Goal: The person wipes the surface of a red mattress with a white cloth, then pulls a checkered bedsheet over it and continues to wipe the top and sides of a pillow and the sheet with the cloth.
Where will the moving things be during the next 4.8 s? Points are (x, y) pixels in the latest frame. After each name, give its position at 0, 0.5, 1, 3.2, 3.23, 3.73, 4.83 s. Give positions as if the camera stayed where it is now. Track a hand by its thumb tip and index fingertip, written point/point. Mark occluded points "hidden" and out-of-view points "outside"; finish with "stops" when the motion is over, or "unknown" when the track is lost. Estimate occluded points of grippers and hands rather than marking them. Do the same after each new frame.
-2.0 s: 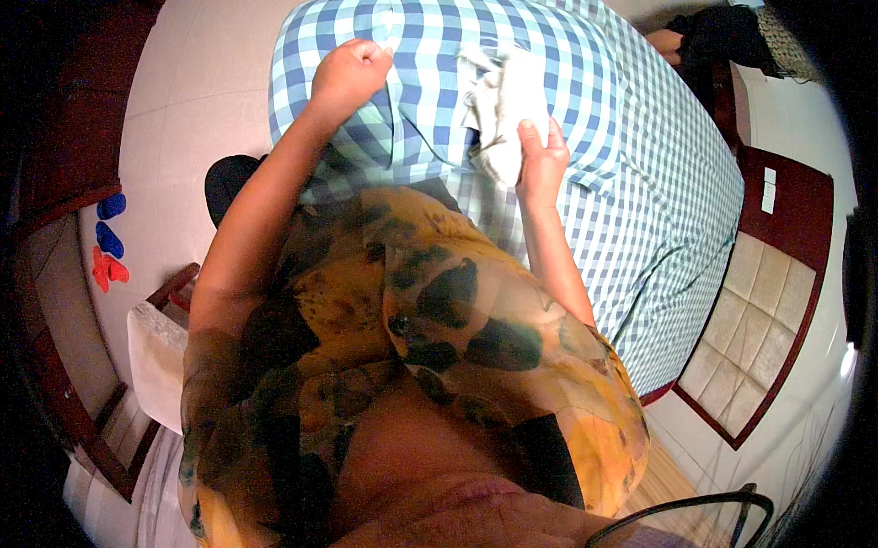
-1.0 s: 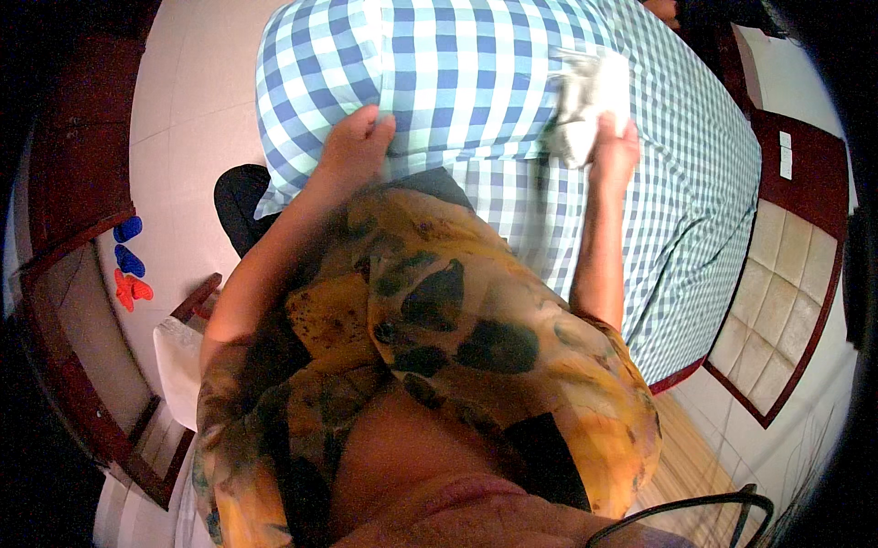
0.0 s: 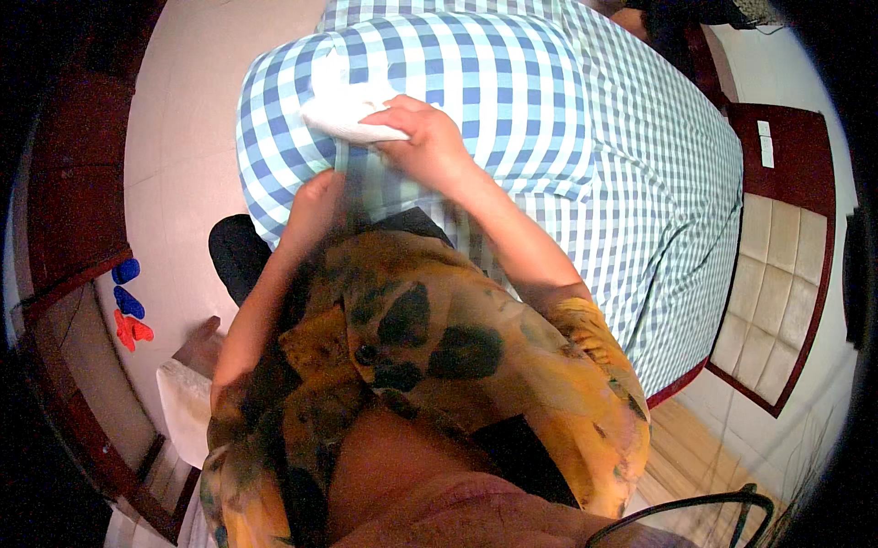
blue checkered pillow: (418, 89) (402, 110) (405, 111) (421, 110) (421, 111) (403, 135) (359, 116)
white cloth: (350, 110) (406, 23) (599, 160) (437, 155) (480, 149) (592, 121) (283, 260)
left hand: (343, 176)/(350, 188) (344, 180)/(347, 192) (263, 195)/(276, 203) (275, 156)/(283, 155) (276, 158)/(283, 157) (300, 218)/(303, 230) (320, 226)/(320, 234)
right hand: (403, 121)/(385, 105) (419, 44)/(414, 37) (617, 171)/(608, 154) (468, 164)/(456, 145) (514, 160)/(504, 137) (608, 114)/(613, 107) (275, 204)/(266, 218)

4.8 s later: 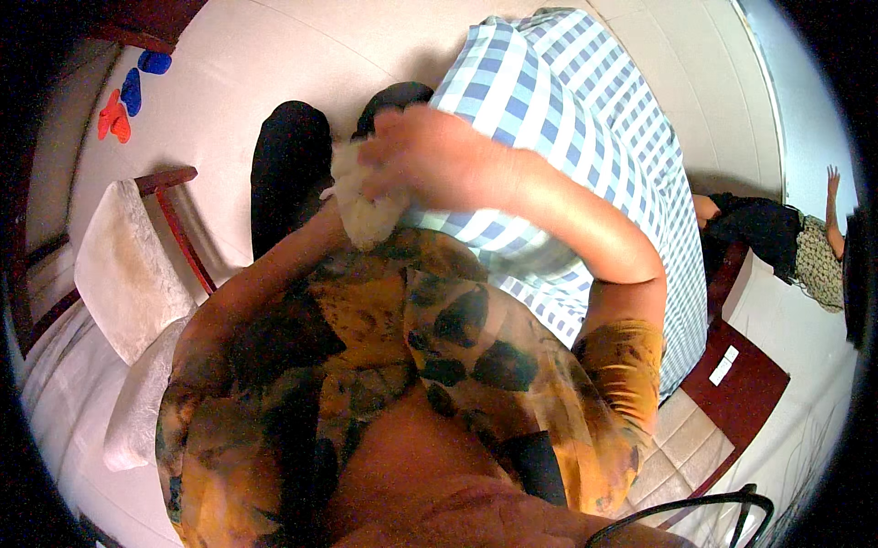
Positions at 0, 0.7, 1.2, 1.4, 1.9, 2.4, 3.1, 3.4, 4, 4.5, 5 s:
blue checkered pillow: (514, 137) (526, 157) (534, 176) (513, 171) (555, 200) (538, 179) (546, 181) (541, 174) (543, 157) (528, 167) (567, 219)
white cloth: (364, 195) (376, 207) (402, 186) (512, 224) (412, 177) (583, 301) (570, 297) (604, 201) (639, 174) (642, 273) (597, 276)
left hand: (407, 189)/(394, 192) (391, 190)/(394, 190) (408, 166)/(398, 172) (400, 148)/(393, 159) (430, 69)/(436, 76) (384, 55)/(380, 56) (390, 71)/(386, 67) (388, 73)/(385, 70) (383, 79)/(377, 86) (360, 104)/(364, 105) (553, 9)/outside
right hand: (405, 142)/(382, 144) (447, 200)/(430, 180) (459, 219)/(442, 200) (536, 250)/(524, 231) (413, 217)/(430, 185) (586, 314)/(594, 300) (576, 304)/(581, 299) (586, 240)/(602, 226) (645, 183)/(647, 184) (642, 260)/(627, 261) (641, 348)/(640, 336)

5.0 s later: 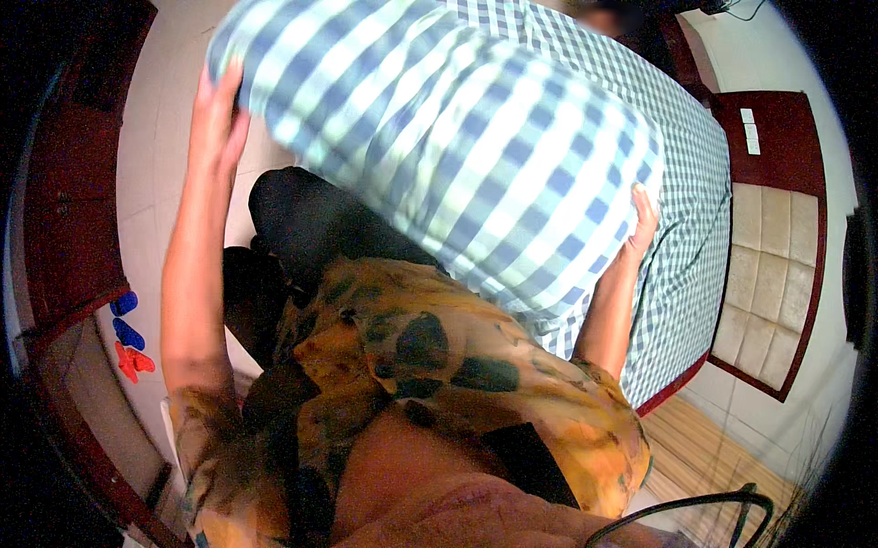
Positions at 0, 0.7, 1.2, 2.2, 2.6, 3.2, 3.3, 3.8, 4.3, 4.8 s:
blue checkered pillow: (446, 151) (461, 136) (465, 146) (451, 139) (448, 92) (440, 99) (447, 104) (434, 86) (436, 89) (433, 114)
white cloth: (544, 160) (458, 247) (522, 205) (485, 78) (373, 144) (383, 181) (373, 115) (379, 185) (382, 53) (375, 80)
left hand: (233, 62)/(235, 47) (340, 164)/(342, 167) (375, 180)/(378, 182) (362, 204)/(359, 217) (364, 202)/(365, 216) (369, 204)/(370, 218) (371, 205)/(371, 220) (377, 212)/(374, 228) (375, 213)/(369, 226) (374, 216)/(367, 233)
right hand: (633, 187)/(625, 176) (473, 226)/(466, 222) (527, 222)/(521, 204) (493, 99)/(498, 82) (371, 119)/(368, 108) (367, 160)/(376, 149) (371, 92)/(377, 74) (361, 172)/(359, 160) (371, 53)/(387, 46) (379, 58)/(394, 50)

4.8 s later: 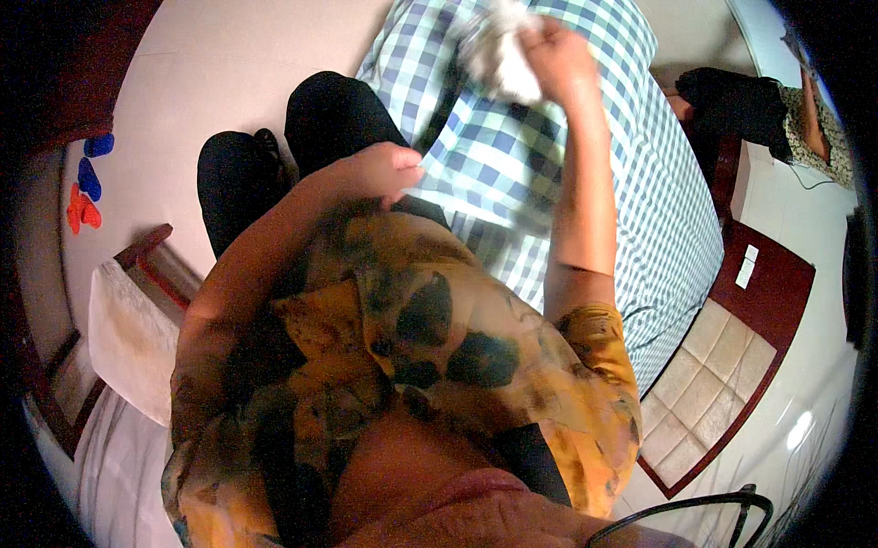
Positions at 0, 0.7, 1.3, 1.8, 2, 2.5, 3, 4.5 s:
blue checkered pillow: (535, 116) (546, 112) (540, 120) (539, 119) (541, 127) (535, 148) (544, 133) (463, 91)
white cloth: (499, 52) (500, 148) (459, 234) (437, 126) (435, 169) (580, 279) (581, 256) (565, 102)
left hand: (424, 176)/(407, 188) (418, 176)/(405, 189) (415, 179)/(405, 191) (403, 180)/(395, 189) (410, 179)/(397, 191) (408, 172)/(397, 183) (397, 144)/(401, 149) (364, 199)/(359, 171)
right hand: (521, 37)/(532, 39) (523, 132)/(524, 128) (451, 220)/(452, 213) (438, 114)/(454, 129) (429, 171)/(441, 169) (599, 279)/(601, 279) (598, 221)/(589, 213) (549, 114)/(564, 115)

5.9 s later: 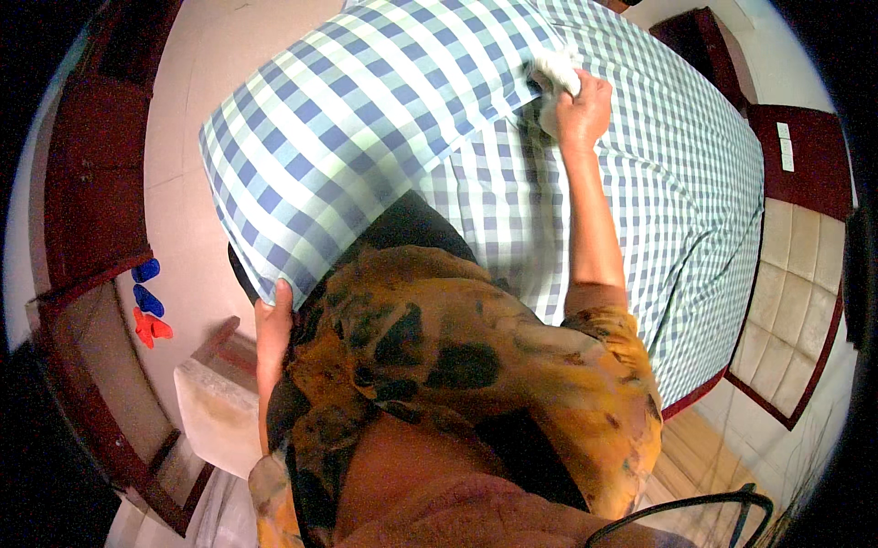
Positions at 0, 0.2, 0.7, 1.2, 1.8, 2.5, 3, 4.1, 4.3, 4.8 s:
blue checkered pillow: (370, 121) (385, 109) (361, 120) (360, 114) (346, 118) (317, 144) (324, 129) (358, 133) stops
white cloth: (553, 85) (315, 131) (514, 31) (497, 124) (432, 158) (234, 224) (232, 261) (539, 89) (476, 65) (415, 21)
left hand: (281, 277)/(288, 280) (279, 276)/(287, 277) (280, 282)/(291, 279) (256, 257)/(273, 244) (280, 268)/(293, 266) (291, 267)/(295, 265) (281, 236)/(288, 233) (257, 234)/(269, 223) stops
right hand: (558, 91)/(561, 71) (345, 179)/(336, 159) (529, 38)/(519, 19) (497, 155)/(484, 144) (453, 180)/(429, 175) (228, 206)/(224, 206) (263, 244)/(233, 259) (551, 88)/(550, 65) (473, 109)/(469, 79) (447, 47)/(417, 31)

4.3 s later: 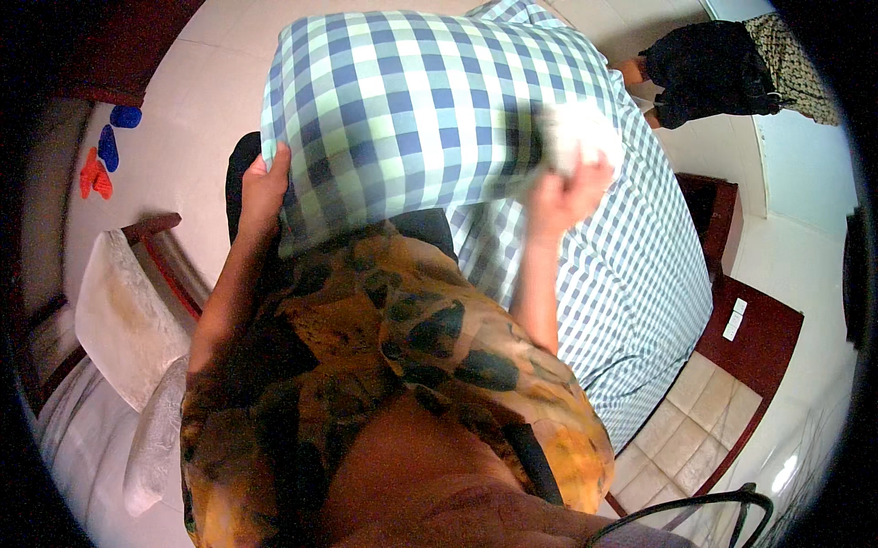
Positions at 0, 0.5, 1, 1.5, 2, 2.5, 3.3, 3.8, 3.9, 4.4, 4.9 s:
blue checkered pillow: (432, 116) (434, 118) (442, 113) (448, 124) (497, 123) (449, 130) (456, 142) (435, 162) (438, 163) (433, 147) (424, 144)
white cloth: (576, 137) (549, 70) (415, 153) (545, 207) (570, 240) (524, 298) (585, 259) (614, 215) (600, 201) (495, 245) (544, 158)
left hand: (284, 146)/(295, 146) (281, 148)/(294, 147) (271, 153)/(283, 153) (280, 167)/(295, 168) (230, 104)/(243, 96) (286, 121)/(307, 124) (425, 205)/(405, 232) (324, 163)/(332, 181) (338, 158)/(348, 189) (365, 179)/(347, 201) (367, 183)/(352, 210)
right hand: (549, 165)/(565, 144) (554, 105)/(545, 78) (436, 193)/(428, 176) (581, 186)/(572, 181) (610, 191)/(612, 190) (540, 281)/(540, 271) (588, 267)/(602, 259) (648, 213)/(654, 211) (621, 197)/(627, 194) (487, 275)/(501, 250) (536, 178)/(546, 164)

